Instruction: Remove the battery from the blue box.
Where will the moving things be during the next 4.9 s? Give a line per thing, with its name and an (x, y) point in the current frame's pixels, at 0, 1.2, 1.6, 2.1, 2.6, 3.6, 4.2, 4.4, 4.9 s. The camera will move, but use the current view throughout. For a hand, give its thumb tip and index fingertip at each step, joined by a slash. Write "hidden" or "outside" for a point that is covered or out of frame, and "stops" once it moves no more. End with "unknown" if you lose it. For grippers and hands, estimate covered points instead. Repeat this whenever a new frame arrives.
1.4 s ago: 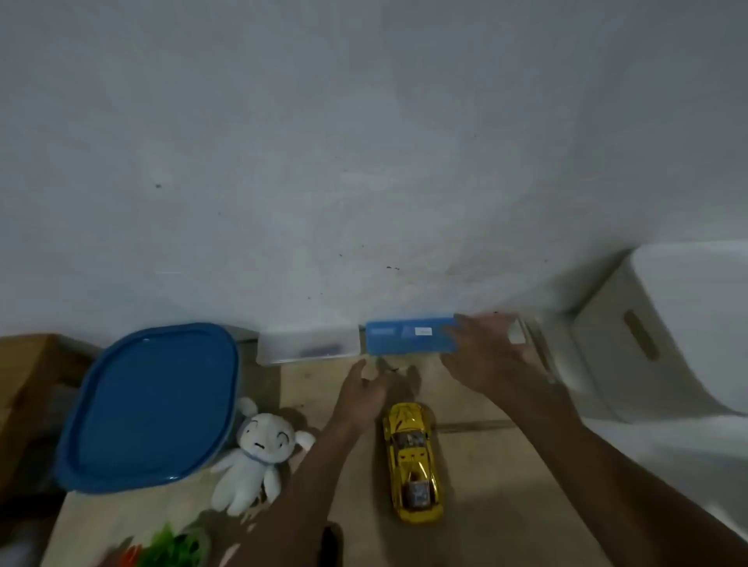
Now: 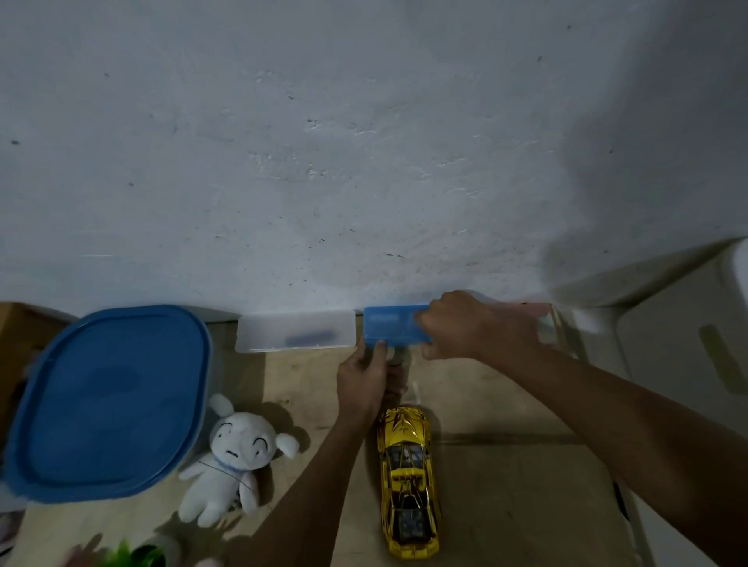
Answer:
blue plastic case: (418, 325) (425, 326) (425, 329) (425, 334) (426, 334) (425, 340) (424, 329) stops
bunch of white and blue batteries: hidden (396, 333) (393, 337) (381, 334) (384, 339) (458, 374) (460, 355) (440, 361) (440, 379)
left hand: (381, 343)/(391, 344) (384, 352)/(381, 338) (372, 350)/(382, 345) (366, 353)/(373, 345) (369, 356)/(377, 346) (369, 355)/(376, 344) (381, 345)/(374, 339) (381, 340)/(372, 335) (381, 339)/(373, 336)
right hand: (420, 341)/(420, 317) (415, 333)/(413, 320) (407, 339)/(409, 336) (396, 347)/(403, 352) (387, 338)/(386, 328) (443, 360)/(443, 368) (445, 350)/(450, 365) (435, 361)/(439, 358) (429, 379)/(414, 355)

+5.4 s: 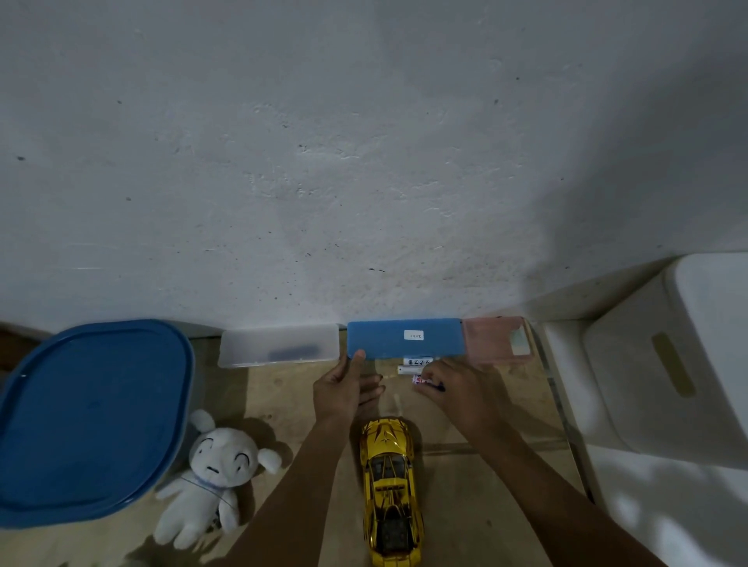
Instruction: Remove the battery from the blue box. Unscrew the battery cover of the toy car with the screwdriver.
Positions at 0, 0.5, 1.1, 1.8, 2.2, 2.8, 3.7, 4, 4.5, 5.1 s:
black-handled screwdriver: hidden hidden hidden hidden (275, 358) (283, 360) (304, 346) (382, 383) (482, 483) (473, 440)
left hand: (364, 354)/(357, 350) (364, 354)/(355, 350) (270, 368)/(254, 366) (256, 366)/(261, 361) (248, 363)/(262, 357) (243, 364)/(253, 362) (247, 365)/(256, 368) (253, 365)/(239, 367) (426, 506)/(363, 442) (430, 498)/(359, 441)
right hand: (416, 392)/(425, 384) (405, 371)/(419, 343) (326, 361)/(312, 340) (288, 356)/(282, 348) (288, 350)/(291, 342) (288, 348)/(287, 341) (294, 355)/(302, 349) (372, 400)/(362, 415) (478, 503)/(472, 501) (471, 457)/(476, 453)

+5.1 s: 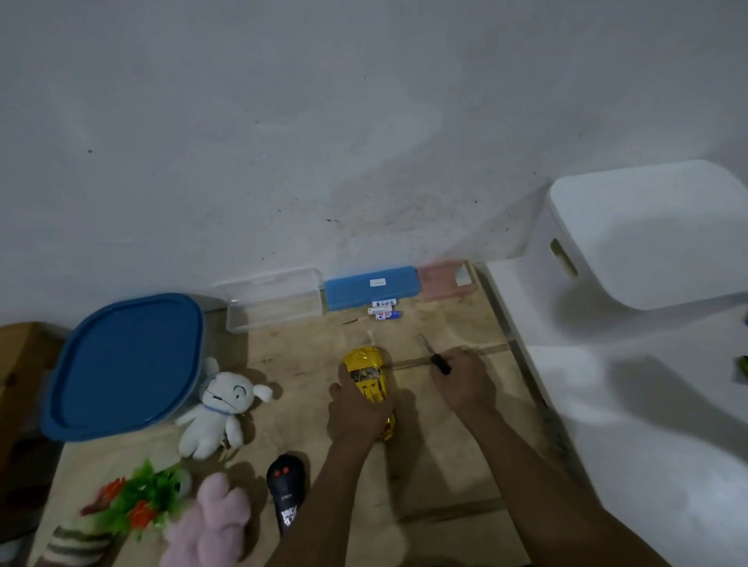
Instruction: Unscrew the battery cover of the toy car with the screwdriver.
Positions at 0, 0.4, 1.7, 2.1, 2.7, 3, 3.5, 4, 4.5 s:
gold toy car: (369, 390) (369, 386) (381, 402) (367, 390) (367, 383) (363, 382) (363, 388) (365, 386) (364, 394)
black-handled screwdriver: (435, 357) hidden hidden hidden (435, 350) (420, 353) (409, 363) (410, 358) (408, 350)
left hand: (398, 390)/(341, 362) (373, 384)/(381, 370) (365, 387)/(380, 382) (355, 390)/(363, 365) (356, 381)/(363, 359) (359, 382)/(352, 355) (356, 387)/(359, 363) (352, 384)/(360, 358) (371, 398)/(370, 359)
right hand: (431, 364)/(436, 363) (401, 370)/(396, 357) (377, 382)/(365, 376) (431, 354)/(432, 344) (438, 365)/(439, 365) (425, 356)/(418, 358) (414, 366)/(406, 367) (415, 367)/(407, 358) (406, 358)/(404, 351)

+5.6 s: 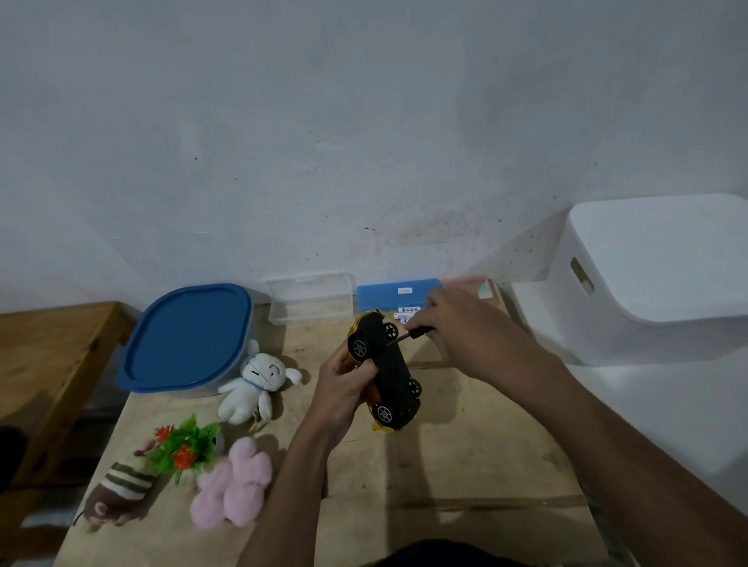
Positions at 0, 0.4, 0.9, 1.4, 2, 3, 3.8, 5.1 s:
black-handled screwdriver: (413, 333) (418, 332) (415, 337) (412, 336) (419, 337) (424, 333) (421, 328) (416, 349)
left hand: (378, 365)/(386, 342) (378, 362)/(387, 343) (375, 363)/(382, 343) (371, 364)/(380, 343) (374, 368)/(383, 346) (379, 360)/(378, 324) (377, 355)/(376, 321) (379, 360)/(387, 343)
right hand: (425, 326)/(398, 321) (425, 326)/(407, 311) (423, 331)/(421, 328) (419, 330)/(411, 321) (425, 333)/(423, 327) (435, 324)/(416, 309) (423, 316)/(421, 312) (392, 365)/(398, 349)

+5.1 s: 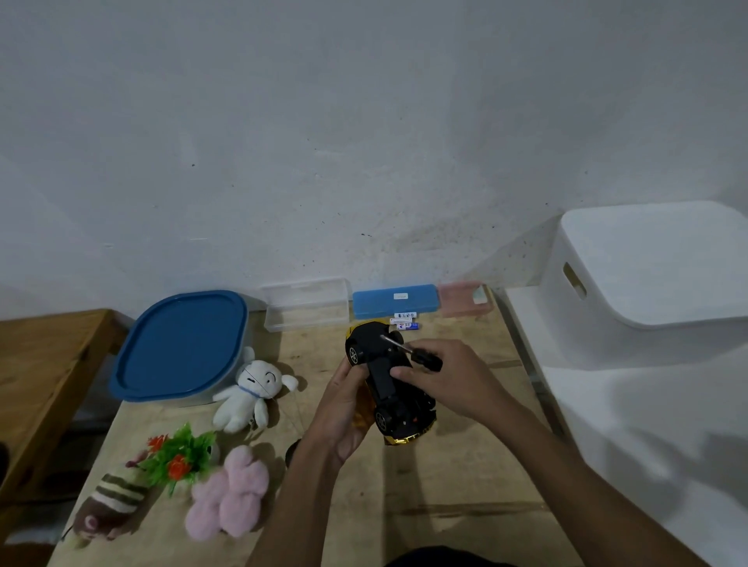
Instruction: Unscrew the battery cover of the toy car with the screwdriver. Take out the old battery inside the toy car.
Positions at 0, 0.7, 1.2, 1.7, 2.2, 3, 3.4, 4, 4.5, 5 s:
gold toy car: (389, 381) (372, 377) (380, 387) (383, 385) (381, 375) (390, 376) (387, 377) (391, 378) (379, 370) (384, 370)
black-handled screwdriver: (415, 353) (472, 365) (465, 380) (468, 373) hidden hidden hidden hidden hidden hidden
black battery cover: (396, 373) (445, 386) (442, 402) stops
blue and white AA battery: hidden (370, 363) (376, 372) (378, 370) (378, 360) (392, 364) (389, 361) (391, 348) (406, 362) (408, 359)
blue and white AA battery: hidden (373, 373) (380, 383) (383, 380) (381, 372) (391, 376) (386, 376) (391, 373) (384, 368) (391, 366)
blue and white AA battery: hidden (377, 384) (383, 393) (386, 392) (385, 383) (395, 387) (391, 387) (396, 385) hidden hidden
left hand: (378, 364)/(385, 347) (360, 367)/(370, 353) (364, 374)/(376, 358) (362, 366)/(378, 360) (365, 355)/(377, 349) (381, 359)/(387, 342) (373, 359)/(382, 346) (371, 357)/(386, 345) (371, 352)/(376, 337) (376, 354)/(382, 334)
right hand: (391, 369)/(396, 354) (454, 371)/(454, 378) (458, 382)/(463, 388) (467, 377)/(478, 374) (389, 361)/(391, 352) (400, 357)/(402, 356) (398, 362)/(400, 352) (400, 342)/(405, 343) (372, 370)/(377, 361) (376, 376)/(382, 367)

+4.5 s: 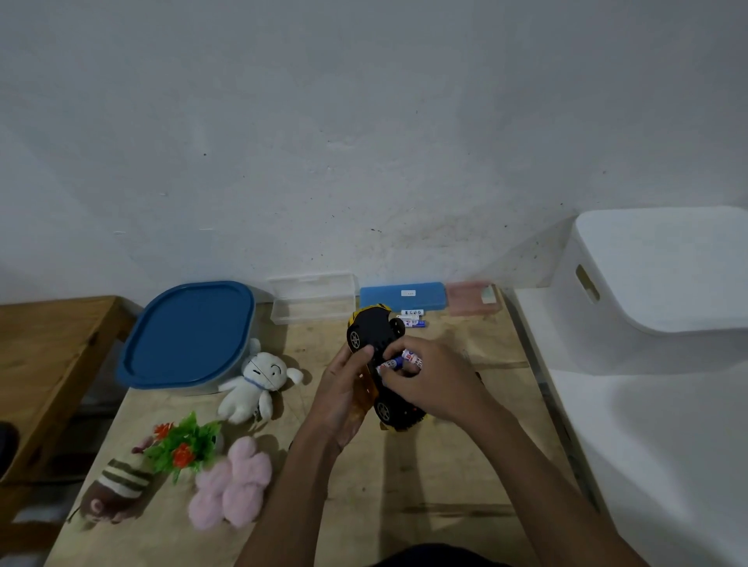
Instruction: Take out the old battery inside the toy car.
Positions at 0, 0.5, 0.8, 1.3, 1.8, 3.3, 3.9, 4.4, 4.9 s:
gold toy car: (385, 367) (390, 368) (392, 365) (387, 365) (380, 360) (370, 345) (374, 358) (389, 383) (401, 385)
blue and white AA battery: (413, 360) (415, 357) (417, 354) (418, 358) (441, 355) (431, 356) (441, 346) (470, 371) (492, 373)
blue and white AA battery: (390, 366) (397, 364) (399, 363) (400, 356) (442, 361) (431, 359) (455, 369) (471, 376) (492, 377)
blue and white AA battery: hidden hidden hidden hidden (386, 366) (386, 350) (407, 351) (472, 380) (493, 380)
left hand: (377, 349)/(383, 334) (383, 352)/(389, 331) (388, 349)/(392, 328) (376, 347)/(384, 332) (362, 343)/(374, 334) (356, 333)/(357, 317) (359, 341)/(365, 336) (374, 358)/(386, 360) (385, 359)/(399, 367)
right hand: (379, 368)/(384, 359) (382, 374)/(389, 364) (388, 371)/(393, 361) (387, 361)/(387, 361) (432, 330)/(418, 326) (390, 353)/(389, 338) (411, 332)/(408, 336) (462, 341)/(452, 348) (479, 344)/(466, 350)

